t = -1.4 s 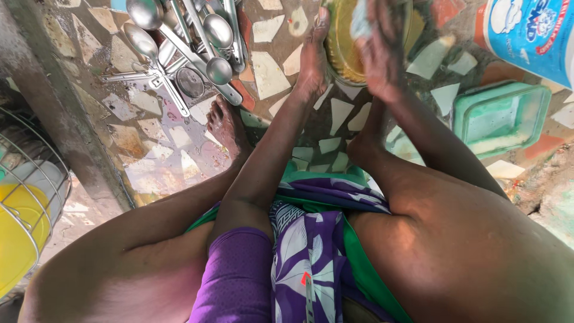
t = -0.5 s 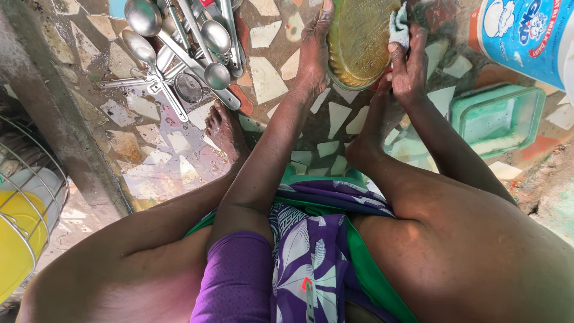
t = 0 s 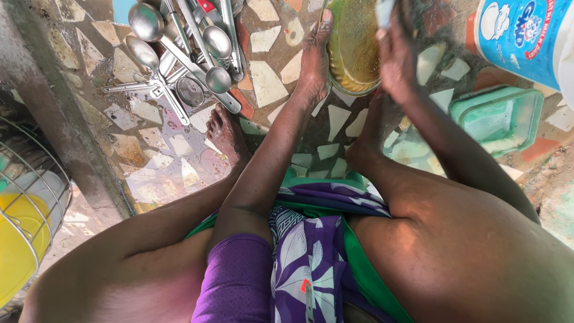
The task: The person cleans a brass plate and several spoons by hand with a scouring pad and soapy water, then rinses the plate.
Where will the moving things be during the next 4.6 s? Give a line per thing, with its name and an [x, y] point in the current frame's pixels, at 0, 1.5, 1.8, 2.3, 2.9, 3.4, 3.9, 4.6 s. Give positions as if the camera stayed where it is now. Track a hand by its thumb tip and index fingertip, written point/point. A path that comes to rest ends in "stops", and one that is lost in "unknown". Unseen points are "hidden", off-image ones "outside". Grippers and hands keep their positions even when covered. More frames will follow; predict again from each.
round brass plate: [357, 41] [374, 44] [381, 17] [366, 32] [357, 48] [360, 48] [373, 34] [366, 55]
blue scouring pad: [384, 13] [453, 22] [379, 79] [340, 70] [357, 19] [376, 27] [352, 68] [384, 27]
left hand: [324, 22]/[331, 20] [315, 12]/[321, 7] [349, 16]/[333, 7] [335, 21]/[322, 5] [336, 26]/[329, 10] [344, 25]/[338, 8] [349, 24]/[339, 6] [362, 28]/[356, 11]
right hand: [381, 40]/[386, 9] [433, 34]/[439, 15] [379, 71]/[383, 57] [348, 83]/[349, 61] [375, 38]/[368, 27] [380, 33]/[375, 18] [359, 80]/[357, 66] [387, 33]/[388, 20]

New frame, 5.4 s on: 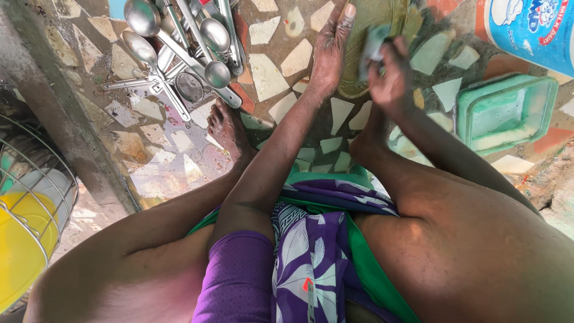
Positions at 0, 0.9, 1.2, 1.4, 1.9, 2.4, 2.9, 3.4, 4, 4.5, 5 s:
round brass plate: [370, 34] [374, 25] [368, 35] [369, 30] [369, 36] [369, 44] [367, 44] [379, 19] [367, 41] stops
blue scouring pad: [374, 48] [367, 63] [361, 26] [379, 49] [386, 29] [393, 9] [385, 10] [358, 50] [388, 21] [395, 12] [395, 3]
left hand: [350, 13]/outside [347, 14]/outside [349, 11]/outside [347, 11]/outside [352, 17]/[350, 1] [355, 19]/outside [356, 19]/[349, 0] [358, 15]/outside [357, 21]/[351, 3] [359, 22]/[350, 2] [356, 15]/outside
right hand: [369, 63]/[373, 54] [374, 70]/[378, 62] [363, 43]/[361, 28] [378, 57]/[381, 49] [386, 1]/outside [395, 9]/outside [385, 5]/outside [360, 60]/[361, 46] [381, 29]/[387, 17] [389, 15]/[393, 7] [394, 2]/outside

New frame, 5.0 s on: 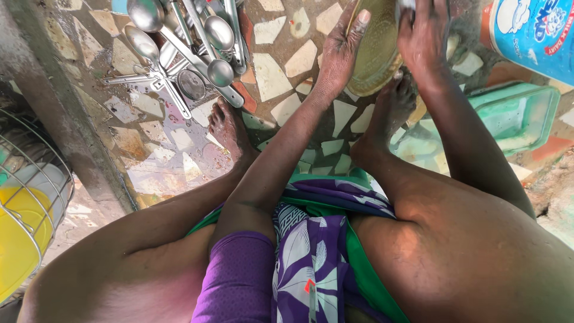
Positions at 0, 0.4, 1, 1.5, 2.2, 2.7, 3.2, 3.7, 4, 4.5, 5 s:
round brass plate: [377, 43] [378, 46] [390, 20] [393, 24] [389, 33] [380, 37] [373, 42] [372, 51] [383, 50] [374, 57] [371, 55]
blue scouring pad: [404, 9] [396, 12] [371, 32] [363, 71] [365, 74] [355, 84] [359, 93] [389, 67] [359, 63] [398, 39] [394, 32]
left hand: [365, 19]/outside [367, 19]/outside [367, 21]/outside [368, 22]/outside [364, 25]/[358, 0] [353, 26]/[345, 5] [357, 22]/[340, 2] [357, 25]/[356, 14] [357, 31]/[355, 18] [357, 34]/[355, 20] [355, 30]/[358, 24]
right hand: [403, 8]/outside [394, 17]/[396, 3] [373, 54]/[374, 41] [371, 75]/[372, 61] [372, 76]/[377, 55] [358, 96]/[367, 80] [359, 100]/[366, 85] [379, 96]/[384, 79] [367, 68]/[366, 53] [400, 39]/[401, 30] [397, 48]/[398, 27]

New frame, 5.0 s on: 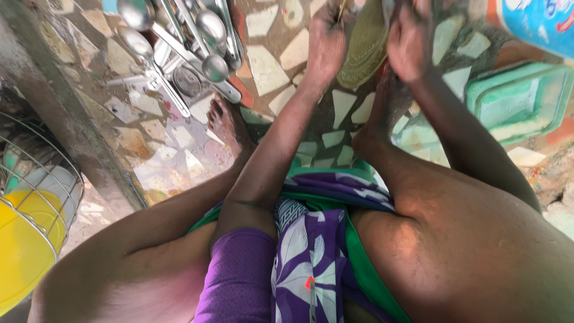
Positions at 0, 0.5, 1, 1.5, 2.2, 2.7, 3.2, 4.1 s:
round brass plate: [366, 38] [370, 31] [381, 23] [372, 37] [381, 8] [379, 15] [373, 20] [371, 30]
blue scouring pad: [389, 11] [391, 28] [356, 65] [398, 18] [370, 56] [396, 23] outside [384, 1]
left hand: [347, 12]/[350, 5] [360, 10]/outside [356, 12]/outside [360, 11]/outside [362, 1]/outside outside outside [365, 1]/outside
right hand: [393, 27]/[392, 5] [394, 34]/[395, 19] [365, 73]/[364, 61] [393, 20]/[394, 9] [377, 52]/[378, 43] [393, 32]/[392, 23] [402, 9]/outside [372, 19]/[371, 12]

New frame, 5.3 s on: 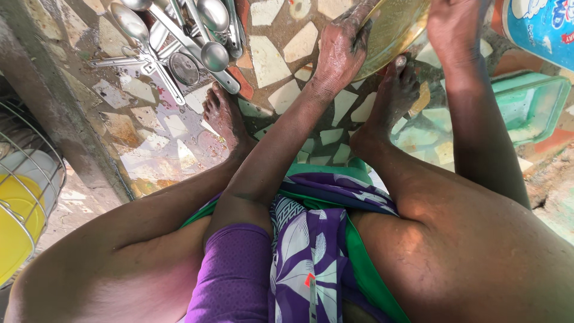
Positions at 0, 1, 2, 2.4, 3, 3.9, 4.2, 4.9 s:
round brass plate: [393, 29] [383, 41] [392, 35] [400, 29] [402, 24] [378, 39] [394, 19] [379, 41]
blue scouring pad: hidden [382, 19] [414, 12] [447, 16] [423, 16] [385, 16] [366, 51] [403, 27]
left hand: [364, 26]/outside [364, 42]/[365, 14] [363, 50]/[362, 14] [367, 41]/[370, 3] [365, 47]/[363, 12] [372, 8]/[368, 7] [373, 5]/outside [375, 12]/[371, 0]

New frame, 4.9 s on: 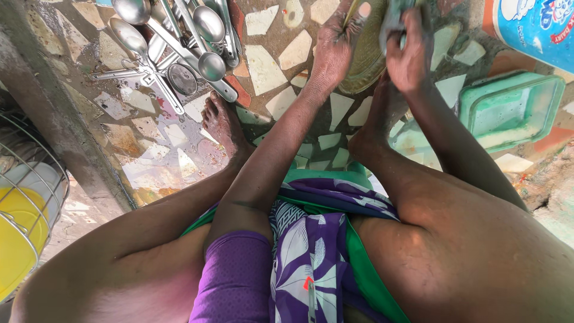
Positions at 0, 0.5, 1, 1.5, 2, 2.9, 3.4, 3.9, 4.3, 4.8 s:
round brass plate: [370, 40] [384, 35] [388, 36] [404, 48] [404, 47] [393, 29] [411, 25] [422, 8] [406, 14] [398, 27]
blue scouring pad: [393, 25] [480, 126] [440, 148] stops
left hand: [364, 12]/[360, 1] outside/[362, 5] [374, 2]/outside [385, 9]/outside [378, 22]/[381, 1] [362, 6]/[361, 0] [380, 32]/outside [405, 22]/[389, 11] [390, 10]/outside [377, 15]/[376, 6]
right hand: [395, 28]/[396, 14] [483, 123]/[485, 112] [356, 131]/[383, 76] [345, 124]/[383, 92] [350, 134]/[373, 81] [348, 130]/[381, 70] [392, 85]/[398, 53] [356, 119]/[389, 63] [358, 104]/[383, 69] [345, 123]/[385, 69]

